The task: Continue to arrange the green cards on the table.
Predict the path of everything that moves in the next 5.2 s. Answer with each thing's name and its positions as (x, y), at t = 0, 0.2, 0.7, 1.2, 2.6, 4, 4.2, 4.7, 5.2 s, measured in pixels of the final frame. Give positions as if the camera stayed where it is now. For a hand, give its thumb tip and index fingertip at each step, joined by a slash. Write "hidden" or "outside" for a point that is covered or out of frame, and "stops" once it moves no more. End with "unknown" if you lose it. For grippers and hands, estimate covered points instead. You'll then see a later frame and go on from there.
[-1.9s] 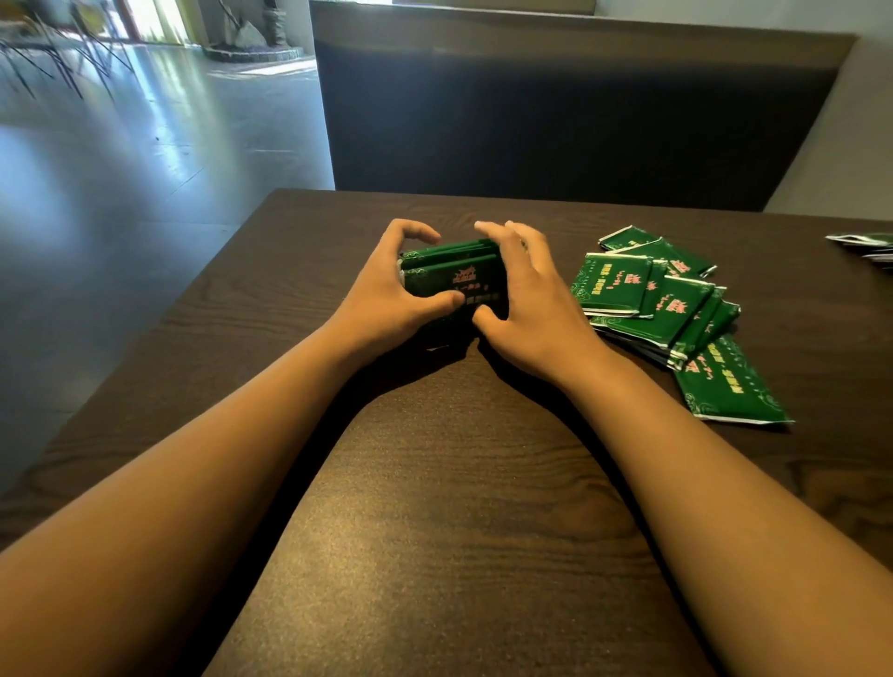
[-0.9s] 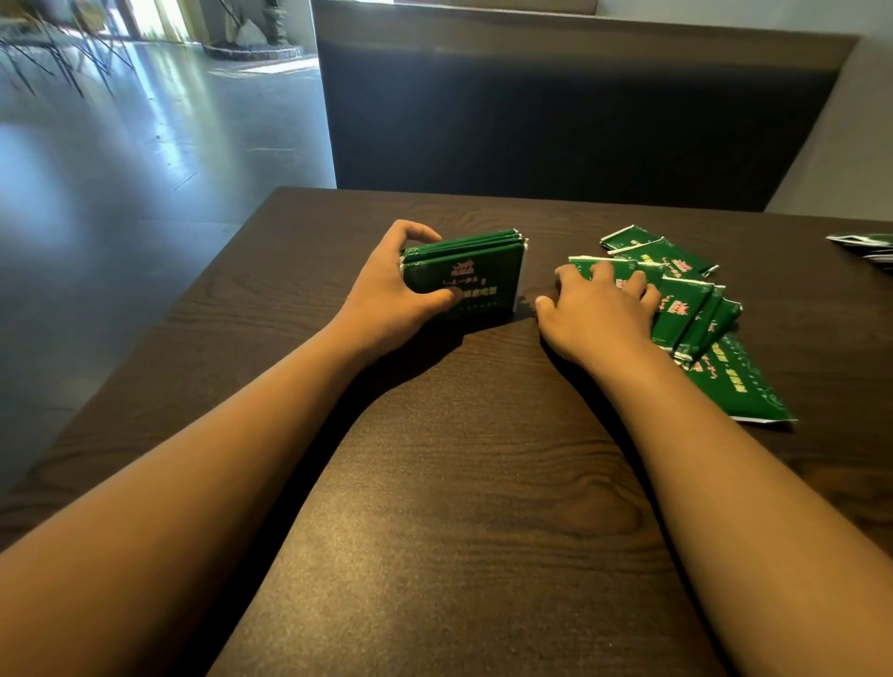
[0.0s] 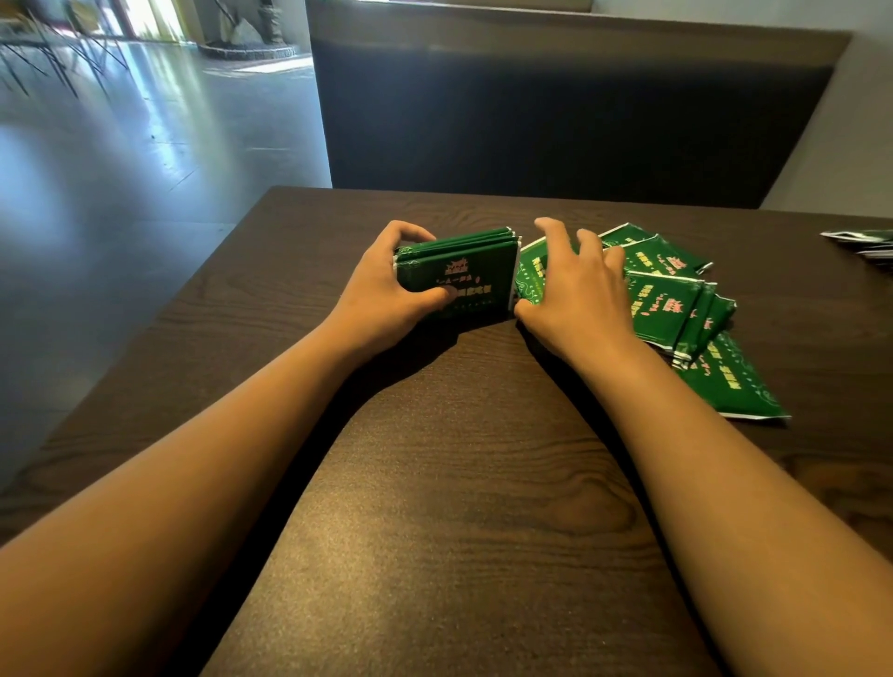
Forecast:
green packet: (544, 269) (541, 268) (546, 259) (555, 240) (474, 292) hidden hidden hidden hidden
green packet: (650, 283) (650, 283) (650, 283) (650, 283) (650, 283) (540, 268) (539, 267) (532, 254) (532, 254)
green packet: (660, 307) (660, 307) (660, 307) (660, 307) (660, 307) (659, 299) (647, 299) (543, 298) (558, 293)
right hand: (516, 303)/(543, 222) (514, 298)/(546, 219) (551, 271)/(562, 213) (580, 235)/(581, 214) (489, 263)/(492, 200) (536, 300)/(563, 271) (541, 299)/(557, 264) (524, 301)/(550, 261) (535, 304)/(570, 234)

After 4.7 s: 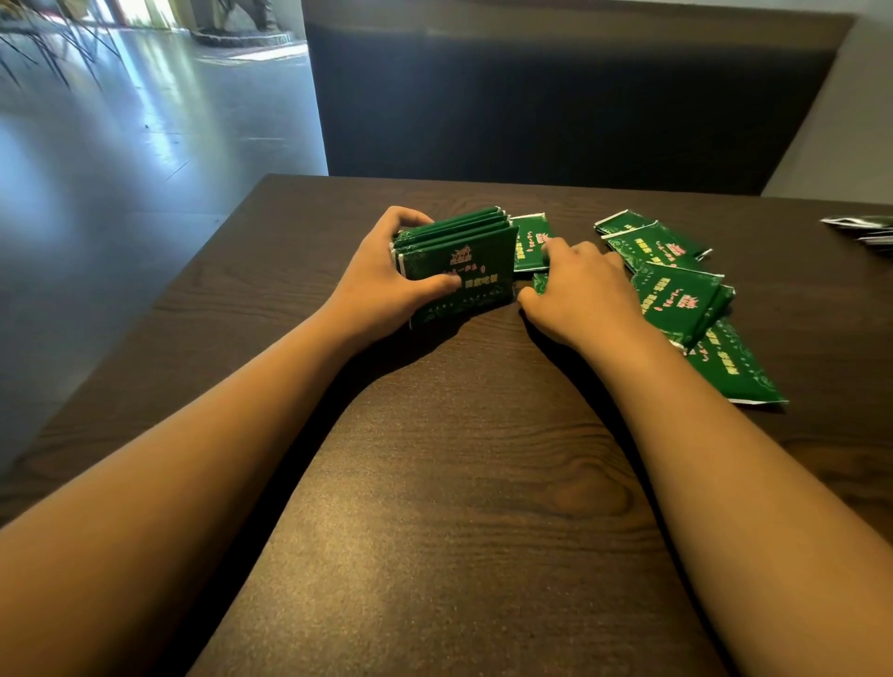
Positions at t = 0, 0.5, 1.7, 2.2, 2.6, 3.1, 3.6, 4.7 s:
stack of green packets: (455, 264) (456, 264) (428, 265) (423, 260) (436, 267) (467, 263) (467, 276) (427, 238)
green packet: (541, 283) (557, 279) (478, 246) (472, 246) (457, 258) (473, 277) hidden hidden
left hand: (455, 280)/(433, 231) (455, 280)/(432, 231) (461, 278)/(432, 228) (469, 265)/(440, 219) (457, 272)/(433, 222) (457, 291)/(442, 216) (468, 298)/(446, 215) (430, 257)/(390, 206)
right hand: (522, 288)/(548, 248) (533, 291)/(569, 220) (474, 294)/(469, 177) (476, 292)/(465, 175) (459, 308)/(440, 194) (500, 227)/(514, 194) (487, 238)/(494, 213) (516, 290)/(524, 271)

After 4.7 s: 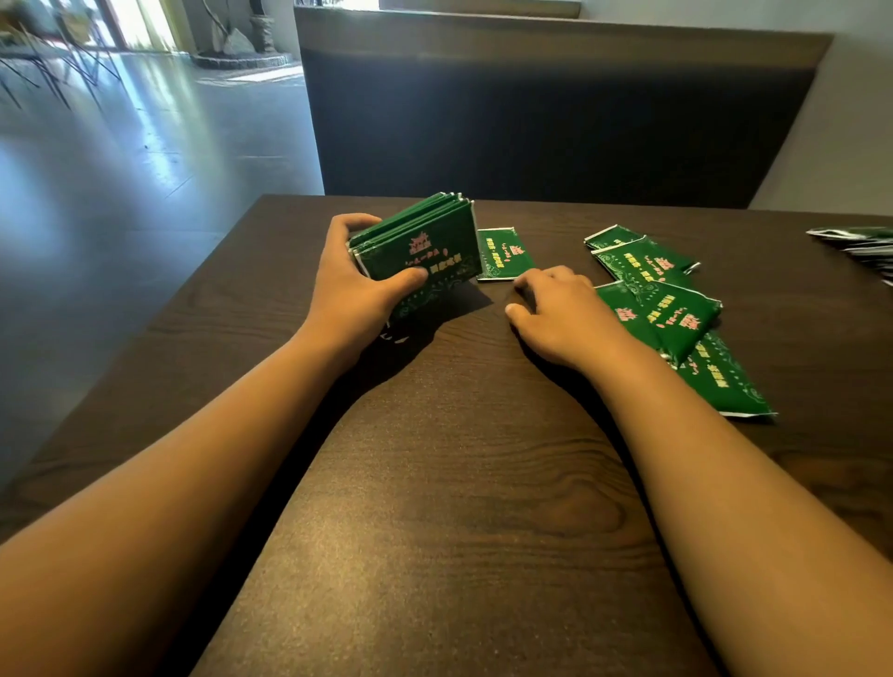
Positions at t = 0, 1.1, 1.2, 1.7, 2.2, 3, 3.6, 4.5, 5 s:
stack of green packets: (419, 255) (394, 237) (393, 237) (397, 241) (414, 253) (432, 261) (456, 279) (428, 267) (423, 265)
green packet: (502, 254) (468, 286) (469, 287) (483, 295) (500, 293) (493, 283) (465, 294) hidden hidden
green packet: (624, 313) (624, 313) (624, 313) (624, 313) (624, 313) (624, 313) (624, 313) (624, 313) (502, 302)
left hand: (422, 274)/(381, 224) (400, 256)/(349, 220) (400, 257)/(349, 221) (401, 259)/(351, 220) (418, 279)/(377, 222) (456, 297)/(415, 225) (431, 308)/(419, 229) (427, 290)/(394, 222) (420, 284)/(383, 222)
right hand: (508, 305)/(516, 285) (460, 315)/(491, 277) (459, 315)/(486, 261) (521, 283)/(501, 256) (538, 256)/(530, 252) (536, 252)/(519, 246) (495, 276)/(511, 201) (506, 256)/(535, 206) (493, 282)/(482, 249)

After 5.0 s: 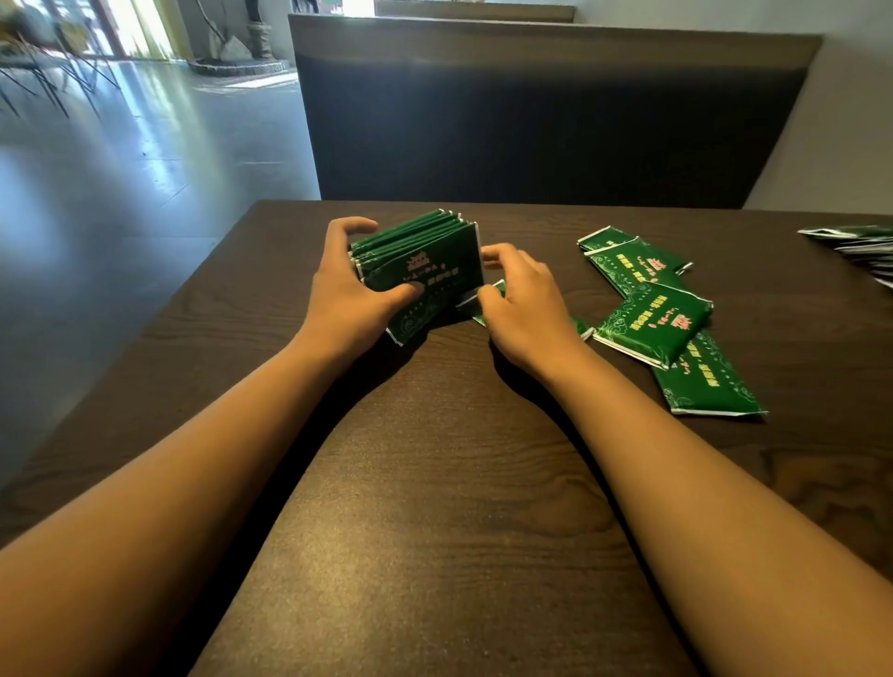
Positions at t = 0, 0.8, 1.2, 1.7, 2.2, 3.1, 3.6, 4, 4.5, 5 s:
stack of green packets: (417, 269) (407, 260) (408, 263) (413, 269) (421, 275) (429, 271) (441, 279) (449, 284) stops
green packet: (491, 306) (498, 300) (506, 285) (495, 276) (478, 287) (439, 291) (447, 295) hidden hidden hidden
green packet: (656, 324) (656, 324) (656, 324) (656, 324) (656, 324) (656, 324) (656, 324) (656, 324) (656, 324) (675, 322)
left hand: (414, 289)/(378, 228) (409, 280)/(363, 226) (411, 283)/(364, 226) (415, 288)/(375, 230) (428, 298)/(395, 236) (440, 304)/(408, 236) (423, 300)/(404, 233) (453, 310)/(412, 226) (438, 308)/(413, 236) (441, 308)/(413, 238)
right hand: (487, 286)/(476, 253) (505, 310)/(513, 235) (522, 290)/(523, 245) (526, 254)/(512, 255) (496, 257)/(483, 252) (453, 275)/(447, 258) (467, 256)/(503, 216) (476, 291)/(500, 215) (484, 248)/(497, 214) (540, 293)/(583, 269)

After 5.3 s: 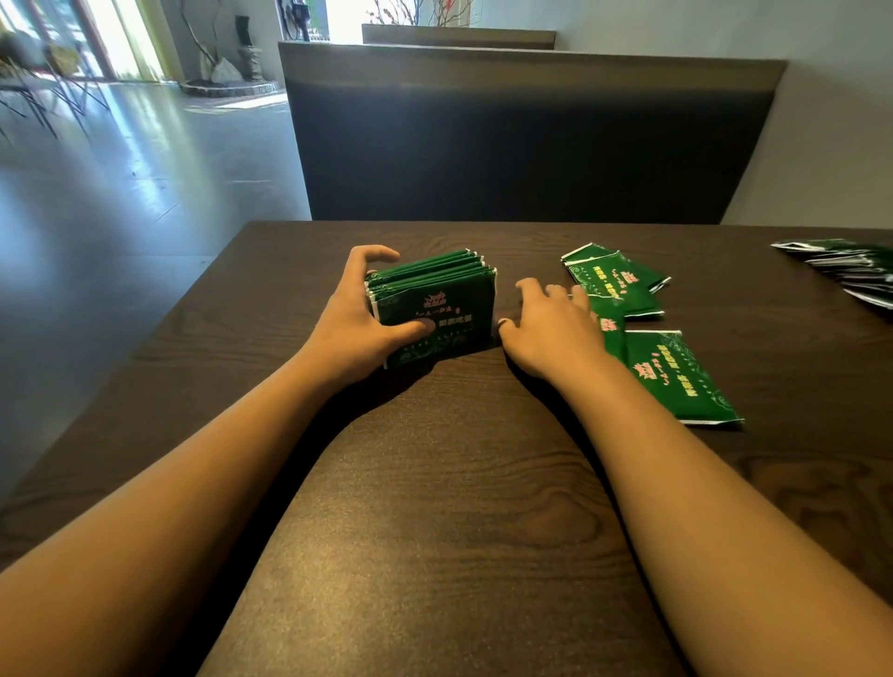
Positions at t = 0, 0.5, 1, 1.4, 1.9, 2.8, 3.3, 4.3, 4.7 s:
stack of green packets: (433, 304) (430, 301) (423, 297) (434, 292) (504, 288) (517, 283) (525, 304) (524, 301) (520, 297)
green packet: (603, 327) (523, 307) (518, 303) (540, 275) (635, 259) (536, 296) hidden hidden hidden
green packet: (675, 377) (675, 377) (675, 377) (675, 377) (675, 377) (675, 377) (675, 377) (614, 353) (605, 353)
left hand: (427, 326)/(401, 259) (426, 323)/(398, 256) (421, 319)/(389, 254) (431, 312)/(401, 254) (499, 304)/(473, 251) (521, 322)/(496, 253) (519, 335)/(496, 245) (517, 321)/(498, 258) (516, 317)/(491, 258)
right hand: (501, 319)/(523, 285) (508, 320)/(524, 268) (497, 330)/(531, 241) (525, 288)/(557, 217) (660, 263)/(651, 254) (533, 308)/(556, 265) (538, 281)/(556, 242) (605, 380)/(587, 326) (558, 375)/(584, 312)

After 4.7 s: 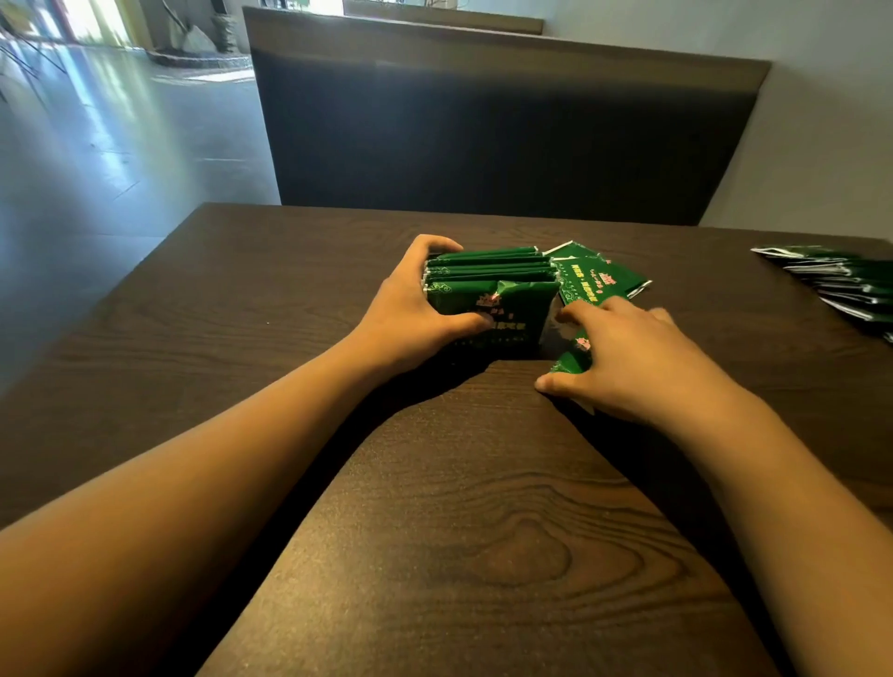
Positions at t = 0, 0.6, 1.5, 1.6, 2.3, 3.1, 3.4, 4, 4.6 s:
stack of green packets: (491, 299) (489, 298) (488, 298) (489, 297) (484, 295) (471, 290) (463, 282) (475, 290) (500, 296)
green packet: (578, 366) (576, 380) (587, 331) (589, 318) (575, 299) (551, 310) (535, 321) (531, 310) (517, 325)
right hand: (528, 385)/(559, 316) (527, 372)/(569, 369) (553, 366)/(584, 265) (563, 348)/(595, 261) (557, 301)/(578, 263) (568, 279)/(574, 229) (533, 293)/(548, 226) (532, 304)/(538, 275) (516, 299)/(531, 250)

